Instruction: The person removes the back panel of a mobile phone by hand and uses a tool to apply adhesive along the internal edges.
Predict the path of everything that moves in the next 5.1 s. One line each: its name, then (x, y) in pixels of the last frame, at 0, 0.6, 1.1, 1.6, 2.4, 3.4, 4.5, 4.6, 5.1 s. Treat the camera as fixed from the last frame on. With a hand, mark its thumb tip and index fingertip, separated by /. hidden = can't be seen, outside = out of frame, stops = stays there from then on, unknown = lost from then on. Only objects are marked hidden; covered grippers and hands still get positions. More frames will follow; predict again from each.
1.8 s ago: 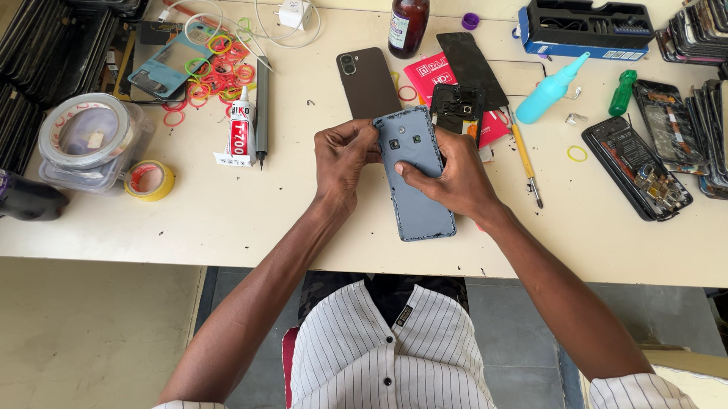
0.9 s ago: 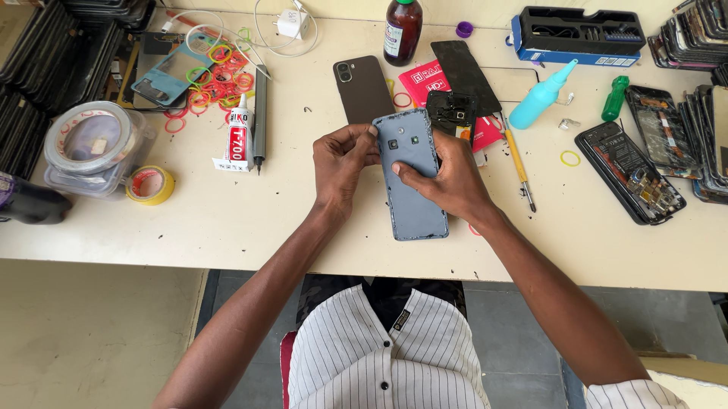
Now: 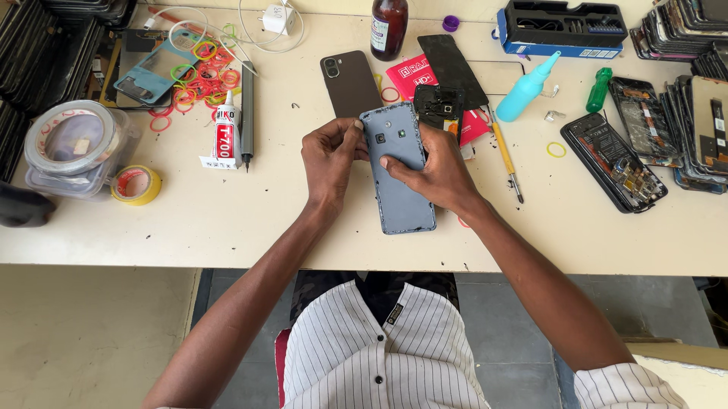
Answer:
left hand: (358, 123)/(368, 129) (357, 131)/(367, 131) (356, 123)/(367, 130) (358, 129)/(368, 130) (358, 126)/(365, 135) (364, 133)/(352, 145) (373, 147)/(367, 145) (374, 143)/(368, 143) (377, 145)/(373, 146)

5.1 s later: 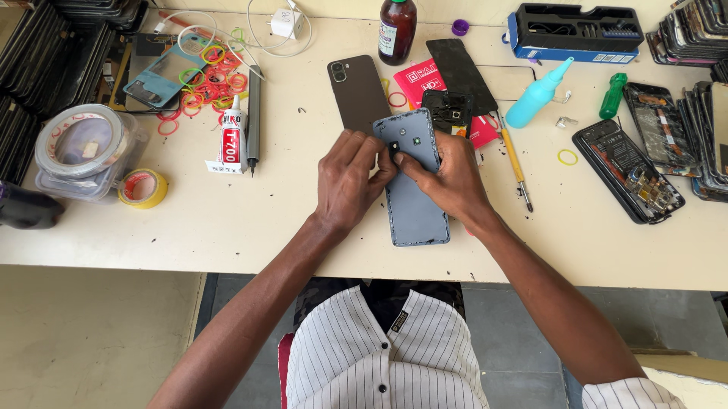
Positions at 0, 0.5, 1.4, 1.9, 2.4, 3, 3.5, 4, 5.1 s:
left hand: (384, 152)/(380, 153) (369, 134)/(369, 144) (372, 135)/(376, 138) (369, 134)/(375, 133) (368, 131)/(374, 130) (369, 144)/(369, 131) (366, 142)/(369, 131) (365, 133)/(377, 126) (368, 138)/(371, 135)

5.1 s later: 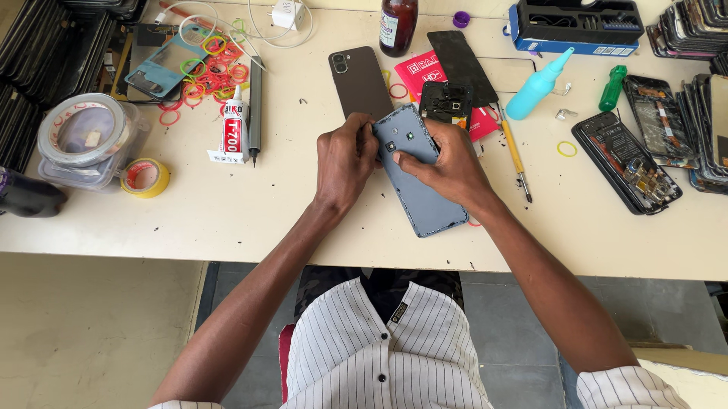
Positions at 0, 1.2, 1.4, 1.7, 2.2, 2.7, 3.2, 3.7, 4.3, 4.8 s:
blue-grey phone back panel: (420, 170) (421, 172) (421, 170) (423, 167) (423, 164) (424, 165) (424, 160) (402, 152) (375, 181) (396, 184)
grey pen-shaped electric tool: (255, 108) (255, 108) (255, 108) (255, 108) (255, 108) (255, 108) (255, 108) (255, 108) (255, 108) (401, 64)
left hand: (370, 128)/(373, 125) (367, 135)/(360, 131) (364, 131)/(358, 124) (372, 135)/(368, 131) (380, 160)/(381, 157) (385, 168)/(387, 162) (362, 135)/(374, 139) (342, 92)/(386, 108) (363, 134)/(396, 155) (384, 138)/(415, 156)
right hand: (397, 157)/(402, 146) (397, 160)/(407, 153) (397, 156)/(401, 145) (400, 151)/(403, 138) (403, 148)/(402, 135) (407, 149)/(403, 135) (406, 143)/(405, 128) (385, 152)/(402, 116) (365, 101)/(382, 85) (404, 81)/(405, 67)

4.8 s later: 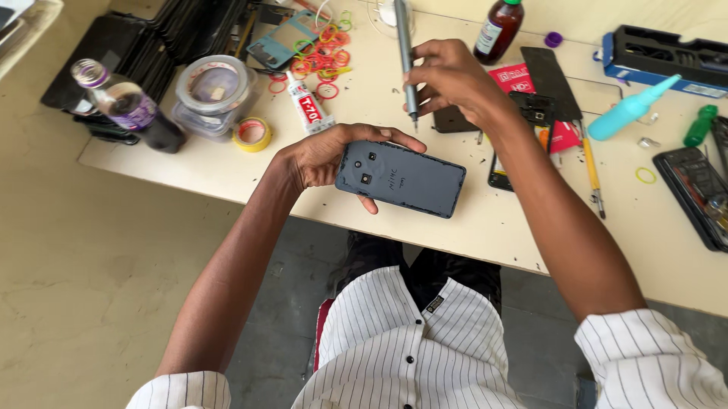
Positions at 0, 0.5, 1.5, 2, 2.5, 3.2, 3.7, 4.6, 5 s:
blue-grey phone back panel: (400, 178) (404, 172) (388, 105) (374, 93) (359, 95) (353, 94) (384, 111) (388, 128) (384, 134)
grey pen-shaped electric tool: (406, 57) (428, 74) (447, 70) (469, 77) (442, 114) (465, 104) (468, 75) (482, 87) (492, 86)
opened phone with exposed battery: (522, 142) (522, 142) (522, 142) (522, 142) (455, 142) (477, 113) (501, 124) stops
left hand: (388, 132)/(419, 150) (384, 130)/(404, 141) (368, 123)/(363, 88) (365, 114)/(371, 90) (340, 87)/(370, 88) (325, 87)/(360, 89) (376, 129)/(376, 85) (404, 132)/(408, 118) (398, 140)/(405, 116)
right hand: (408, 74)/(409, 60) (431, 98)/(412, 64) (470, 126)/(433, 81) (470, 95)/(449, 85) (428, 161)/(446, 103) (456, 136)/(472, 102) (458, 108)/(446, 86) (458, 94)/(463, 85) (474, 90)/(473, 91)

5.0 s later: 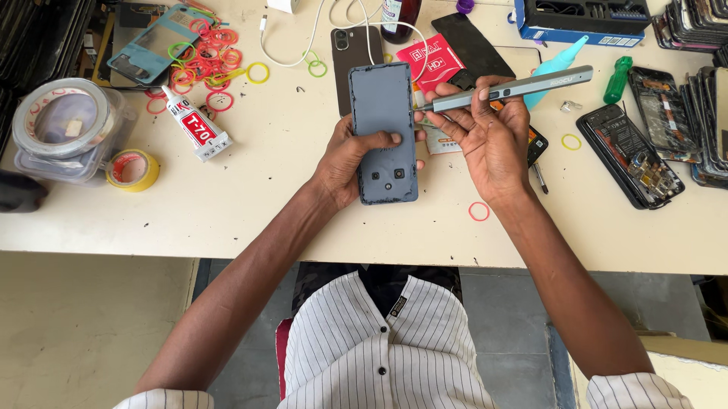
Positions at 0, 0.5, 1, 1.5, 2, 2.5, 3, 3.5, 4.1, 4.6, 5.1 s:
blue-grey phone back panel: (383, 134) (389, 188) (389, 177) stops
left hand: (398, 141)/(405, 115) (407, 130)/(409, 108) (408, 135)/(401, 114) (402, 127)/(404, 109) (403, 127)/(403, 111) (402, 125)/(403, 110) (400, 123)/(403, 111) (396, 116)/(400, 107) stops
right hand: (479, 90)/(478, 91) (488, 89)/(488, 80) (479, 90)/(480, 86) (473, 92)/(474, 89) stops

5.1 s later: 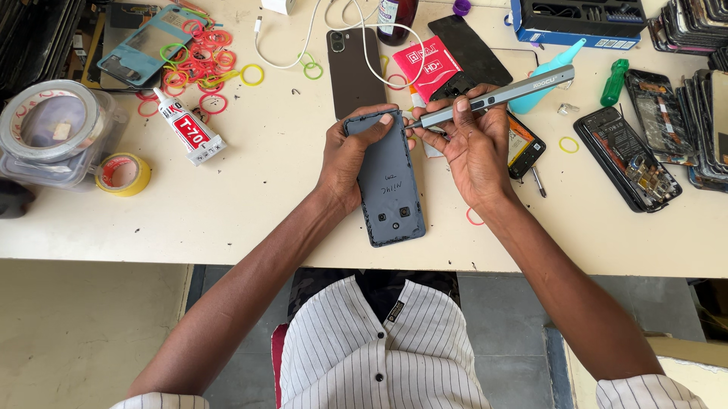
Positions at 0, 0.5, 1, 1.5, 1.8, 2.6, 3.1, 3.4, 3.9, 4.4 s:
blue-grey phone back panel: (384, 178) (384, 178) (384, 177) (384, 177) (385, 176) (383, 171) (385, 170) (387, 171) (385, 171) (381, 163)
left hand: (390, 119)/(395, 110) (389, 118)/(395, 109) (390, 117)/(394, 109) (390, 116)/(393, 111) (390, 116)/(394, 109) (380, 128)/(391, 106) (385, 122)/(391, 104) (387, 123)/(393, 106) (388, 139)/(393, 116) (389, 128)/(389, 112)

